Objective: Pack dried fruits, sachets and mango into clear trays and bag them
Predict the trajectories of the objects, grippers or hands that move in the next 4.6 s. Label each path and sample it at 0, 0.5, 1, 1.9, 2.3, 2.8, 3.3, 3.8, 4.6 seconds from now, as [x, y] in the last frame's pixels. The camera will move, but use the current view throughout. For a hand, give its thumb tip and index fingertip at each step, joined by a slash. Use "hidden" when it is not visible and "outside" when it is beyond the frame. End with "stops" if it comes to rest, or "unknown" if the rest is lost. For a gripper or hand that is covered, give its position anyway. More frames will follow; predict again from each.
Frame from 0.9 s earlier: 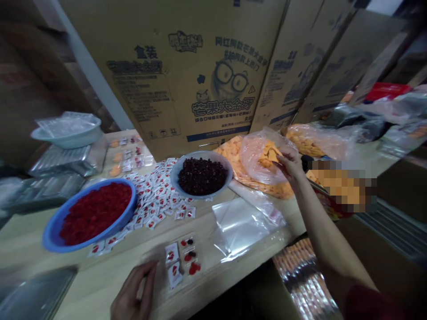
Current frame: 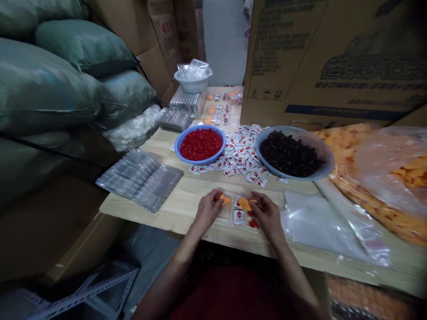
orange mango pieces: [240, 204] [231, 206] [219, 209] [223, 203] stops
clear plastic tray lid: hidden hidden hidden hidden hidden [163, 185] [163, 185] [164, 184] [216, 212]
left hand: [223, 199]/[224, 194] [223, 198]/[226, 197] [220, 203]/[224, 202] [217, 209]/[221, 209] [242, 215]/[248, 198] [173, 186]/[173, 185] [174, 185]/[168, 190] [171, 185]/[170, 189] [209, 221]/[207, 224]
right hand: [251, 202]/[251, 193] [240, 207]/[239, 204] [225, 208]/[224, 208] [226, 211]/[220, 212] [244, 199]/[234, 198] [271, 213]/[268, 209] [276, 217]/[272, 211] [273, 220]/[269, 213] [234, 227]/[226, 214]

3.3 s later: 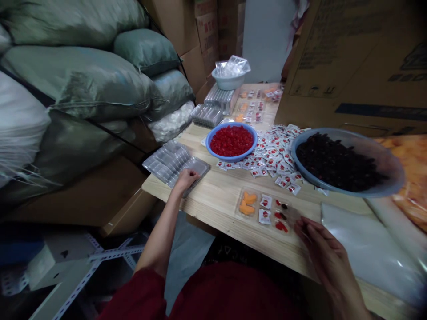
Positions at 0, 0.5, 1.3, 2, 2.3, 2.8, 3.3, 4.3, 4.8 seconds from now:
clear compartment tray: [264, 210] [264, 210] [264, 210] [266, 208] [261, 206] [270, 215] [279, 233] [257, 205] [255, 204]
small white and red sachet: [264, 216] [264, 216] [264, 216] [265, 215] [259, 212] [267, 222] [276, 242] [258, 212] [257, 211]
orange mango pieces: [248, 204] [248, 204] [248, 204] [250, 202] [246, 200] [253, 206] [257, 225] [241, 204] [242, 202]
clear plastic tray lid: [193, 174] [194, 173] [245, 207] [267, 207] [262, 205] [270, 214] [280, 232] [257, 204] [256, 203]
left hand: [202, 175]/[196, 179] [199, 175]/[198, 179] [239, 213]/[236, 216] [244, 196]/[244, 188] [239, 198]/[239, 190] [249, 204]/[245, 201] [259, 226]/[261, 221] [252, 210]/[247, 202] [247, 205]/[233, 189]
right hand: [310, 227]/[305, 221] [306, 229]/[301, 222] [262, 226]/[252, 212] [287, 225]/[296, 212] [283, 219]/[290, 205] [294, 221]/[299, 208] [304, 239]/[301, 226] [338, 237]/[321, 219] [266, 214]/[263, 201]

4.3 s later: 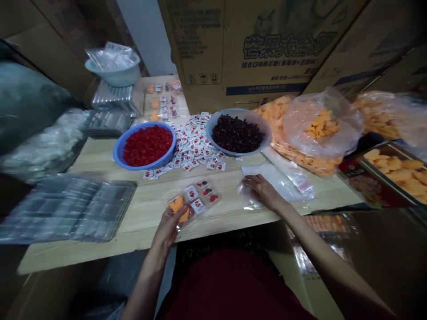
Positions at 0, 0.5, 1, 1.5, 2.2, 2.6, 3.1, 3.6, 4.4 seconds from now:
clear plastic packing bag: [259, 188] [257, 186] [255, 184] [253, 182] [252, 184] [254, 183] [259, 184] [253, 180] [260, 187]
left hand: [189, 208]/[185, 202] [186, 205]/[169, 196] [225, 198]/[222, 184] [238, 172]/[238, 177] [238, 172]/[235, 178] [235, 170]/[234, 174] [242, 170]/[240, 175] [242, 181]/[236, 186] [249, 184]/[246, 185]
right hand: [254, 189]/[242, 182] [206, 202]/[200, 193] [244, 198]/[240, 189] [272, 184]/[269, 177] [258, 196]/[255, 195] [279, 175]/[279, 168] [292, 174]/[300, 165] [278, 181]/[279, 172] [249, 178]/[248, 183]

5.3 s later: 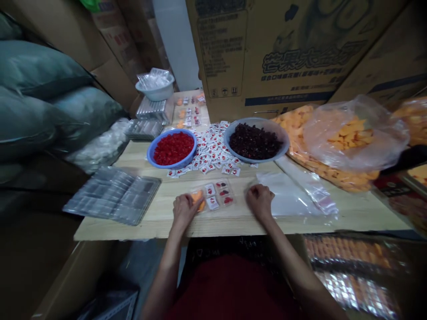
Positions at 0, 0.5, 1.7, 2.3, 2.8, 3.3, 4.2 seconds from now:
clear compartment tray: [211, 196] [230, 195] [209, 193] [219, 191] [216, 192] [219, 193] [233, 207]
small white and red sachet: [212, 203] [230, 202] [213, 198] [223, 196] [220, 197] [223, 198] [237, 215]
orange mango pieces: [198, 200] [216, 191] [197, 200] [206, 196] [203, 198] [207, 199] [219, 213]
clear plastic tray lid: [211, 196] [230, 194] [209, 192] [219, 190] [216, 191] [219, 192] [233, 206]
clear plastic packing bag: [270, 196] [275, 194] [267, 195] [261, 196] [258, 195] [254, 196] [239, 204]
left hand: [201, 199]/[191, 200] [220, 195]/[211, 191] [201, 199]/[200, 194] [210, 195]/[207, 192] [207, 197]/[204, 193] [211, 198]/[207, 195] [224, 211]/[221, 206]
right hand: [251, 191]/[251, 192] [244, 196]/[242, 187] [249, 191]/[252, 192] [246, 186]/[252, 195] [249, 194]/[248, 196] [246, 191]/[251, 195] [249, 197]/[249, 201]

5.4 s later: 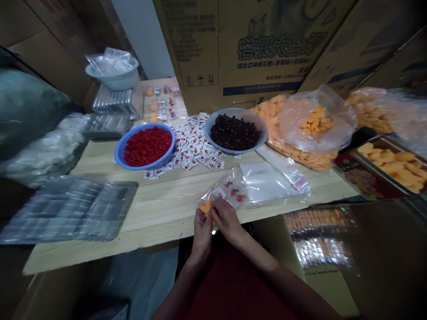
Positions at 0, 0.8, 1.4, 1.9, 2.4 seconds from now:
clear compartment tray: [222, 196] [233, 198] [272, 213] [376, 303] [325, 310]
orange mango pieces: [206, 208] [227, 208] hidden hidden hidden
clear plastic tray lid: [222, 196] [233, 197] [273, 212] [376, 303] [325, 310]
clear plastic packing bag: [223, 195] [232, 198] [271, 214] [376, 303] [325, 310]
left hand: [213, 209]/[210, 208] [208, 208]/[205, 207] [245, 225]/[239, 215] [257, 219]/[248, 209] [256, 218]/[247, 207]
right hand: [215, 208]/[212, 212] [210, 225]/[207, 219] [279, 236]/[263, 216] outside/[384, 316] outside

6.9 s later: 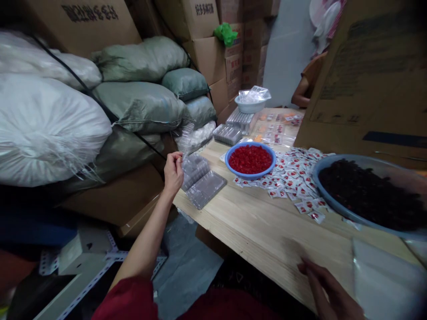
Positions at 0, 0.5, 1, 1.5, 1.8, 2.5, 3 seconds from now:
clear compartment tray: [185, 147] [282, 243] [281, 236] stops
red dried fruit piece: hidden hidden hidden [247, 160] [260, 166] [274, 190] [310, 244]
dark dried fruit piece: hidden hidden hidden hidden [375, 198] [303, 237] [306, 236]
left hand: [180, 159]/[183, 159] [264, 229]/[257, 231] [251, 169]/[251, 169] [248, 162]/[247, 161] [262, 167]/[261, 168] [278, 192]/[280, 193] [258, 162]/[255, 160]
right hand: [306, 274]/[303, 262] [319, 255]/[315, 243] [322, 239]/[317, 229] [362, 184]/[365, 185] [371, 199]/[369, 198] [311, 241]/[302, 238] [375, 220]/[365, 214]

